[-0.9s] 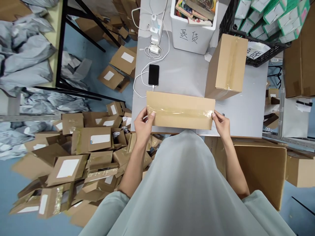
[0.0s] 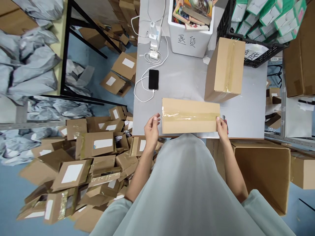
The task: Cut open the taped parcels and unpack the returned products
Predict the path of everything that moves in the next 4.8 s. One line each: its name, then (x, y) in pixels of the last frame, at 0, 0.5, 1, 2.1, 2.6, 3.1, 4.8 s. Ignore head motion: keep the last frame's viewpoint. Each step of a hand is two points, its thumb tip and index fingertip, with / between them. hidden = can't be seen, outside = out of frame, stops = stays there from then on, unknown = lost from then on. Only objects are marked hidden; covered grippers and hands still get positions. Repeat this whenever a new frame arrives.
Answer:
flat cardboard parcel with white label: (190, 117) (202, 113) (193, 112) (207, 113) (189, 116) (186, 115) (184, 112)
left hand: (157, 116)/(160, 114) (175, 113)/(179, 113) (171, 116)/(167, 109) (179, 113)/(178, 114) (163, 115)/(159, 114) (155, 103)/(162, 107) (156, 113)/(159, 110)
right hand: (217, 118)/(212, 120) (229, 119)/(229, 110) (225, 116)/(212, 110) (239, 119)/(241, 110) unknown

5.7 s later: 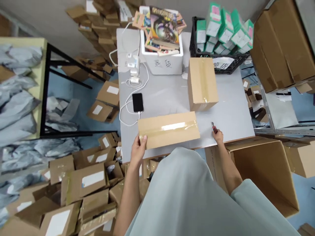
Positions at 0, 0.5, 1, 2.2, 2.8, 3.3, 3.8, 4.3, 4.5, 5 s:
tall taped cardboard parcel: (202, 84) (202, 84) (214, 86) (218, 73) stops
red and black utility knife: (214, 128) (234, 126) (234, 126) (216, 126) (200, 130) (170, 133) (144, 142) (139, 143) (133, 145) (150, 141)
left hand: (146, 135)/(144, 131) (189, 105)/(184, 99) (219, 112)/(223, 105) (150, 127)/(136, 120) (159, 136)/(142, 124) (157, 142)/(154, 130) (160, 141)/(155, 130) stops
right hand: (211, 129)/(215, 129) (208, 103)/(214, 104) (218, 100)/(227, 97) (211, 129)/(215, 127) (207, 120)/(211, 120) (185, 133)/(187, 123) (168, 137)/(158, 134) (167, 138)/(152, 136) (161, 141)/(145, 139) (173, 139)/(166, 135)

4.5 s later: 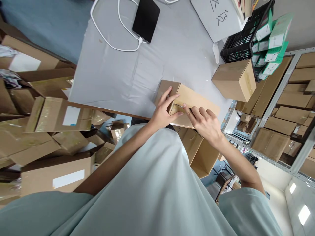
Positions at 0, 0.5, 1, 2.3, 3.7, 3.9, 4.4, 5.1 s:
flat cardboard parcel with white label: (187, 105) (189, 105) (194, 107) (190, 105) (179, 101) (175, 100) (179, 104) (210, 120)
red and black utility knife: (187, 108) (198, 112) (210, 116) (216, 118) (227, 121) (231, 121) (221, 124) (238, 128)
left hand: (183, 112)/(179, 95) (181, 112)/(178, 93) (182, 112)/(175, 90) (181, 111)/(172, 89) (178, 114)/(166, 85) (174, 113)/(158, 81) (152, 97)/(127, 73) (197, 119)/(208, 102)
right hand: (196, 115)/(180, 102) (205, 119)/(193, 109) (209, 118)/(200, 108) (217, 122)/(208, 114) (229, 124)/(221, 118) (225, 123)/(223, 118) (211, 116)/(206, 121) (226, 124)/(226, 128)

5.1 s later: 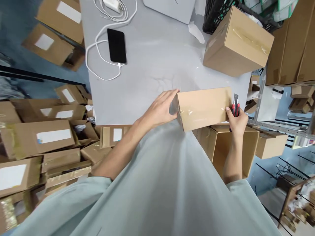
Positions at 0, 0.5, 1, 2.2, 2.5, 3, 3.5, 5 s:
red and black utility knife: (235, 108) (236, 110) (205, 124) (185, 119) (183, 118) (184, 122) (187, 132) (236, 114)
left hand: (176, 112)/(179, 89) (178, 114)/(181, 87) (177, 114)/(181, 89) (179, 100)/(182, 94) (182, 103)/(183, 96) (182, 105)/(183, 98) (186, 107)/(184, 101) (191, 126)/(183, 102)
right hand: (226, 107)/(230, 114) (227, 106)/(231, 112) (197, 126)/(205, 119) (187, 130)/(188, 117) (185, 131)/(183, 115) (189, 140)/(186, 123) (193, 149)/(189, 130) (228, 111)/(229, 112)

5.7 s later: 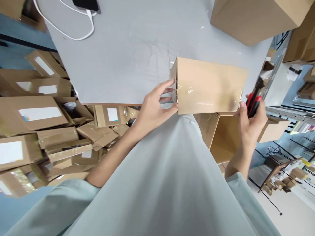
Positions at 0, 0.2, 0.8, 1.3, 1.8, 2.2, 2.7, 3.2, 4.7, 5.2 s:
flat cardboard parcel with white label: (209, 87) (206, 86) (201, 86) (194, 84) (192, 84) (201, 86) (215, 89) (202, 81) (189, 77) (194, 79)
red and black utility knife: (254, 99) (213, 103) (208, 91) (206, 66) (209, 63) (232, 30) (244, 111) (226, 105) (220, 93) (215, 105)
left hand: (182, 106)/(179, 80) (183, 110)/(180, 82) (179, 111)/(177, 84) (189, 113)/(187, 64) (188, 107)/(188, 53) (187, 111)/(187, 51) (221, 81)/(233, 51) (223, 78)/(222, 59) (232, 66)/(229, 67) (232, 68)/(229, 69)
right hand: (241, 103)/(242, 97) (219, 106)/(214, 99) (192, 93)/(199, 96) (175, 93)/(178, 105) (178, 82)/(188, 90) (199, 31)/(200, 56) (239, 106)/(236, 106) (221, 103)/(217, 106) (221, 105)/(216, 98) (214, 118)/(216, 103)

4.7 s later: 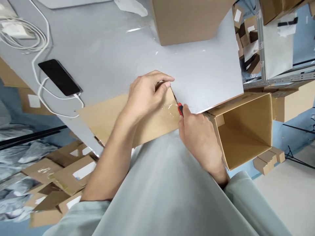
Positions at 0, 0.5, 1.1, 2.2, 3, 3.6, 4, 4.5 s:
flat cardboard parcel with white label: (133, 118) (137, 117) (132, 120) (127, 121) (136, 118) (131, 125) (139, 118) (158, 108)
red and black utility knife: (181, 109) (183, 122) (184, 128) (190, 139) (187, 122) (182, 102) (181, 94) (192, 90)
left hand: (171, 83)/(176, 80) (171, 85)/(178, 82) (173, 84)/(175, 85) (168, 86)/(177, 89) (171, 81)/(172, 82) (80, 127)/(54, 130) unknown
right hand: (185, 121)/(181, 115) (185, 137)/(184, 119) (185, 133)/(184, 117) (189, 142)/(190, 127) (189, 127)/(184, 112) (175, 98)/(177, 101) (176, 94)/(177, 97) (186, 93)/(190, 96)

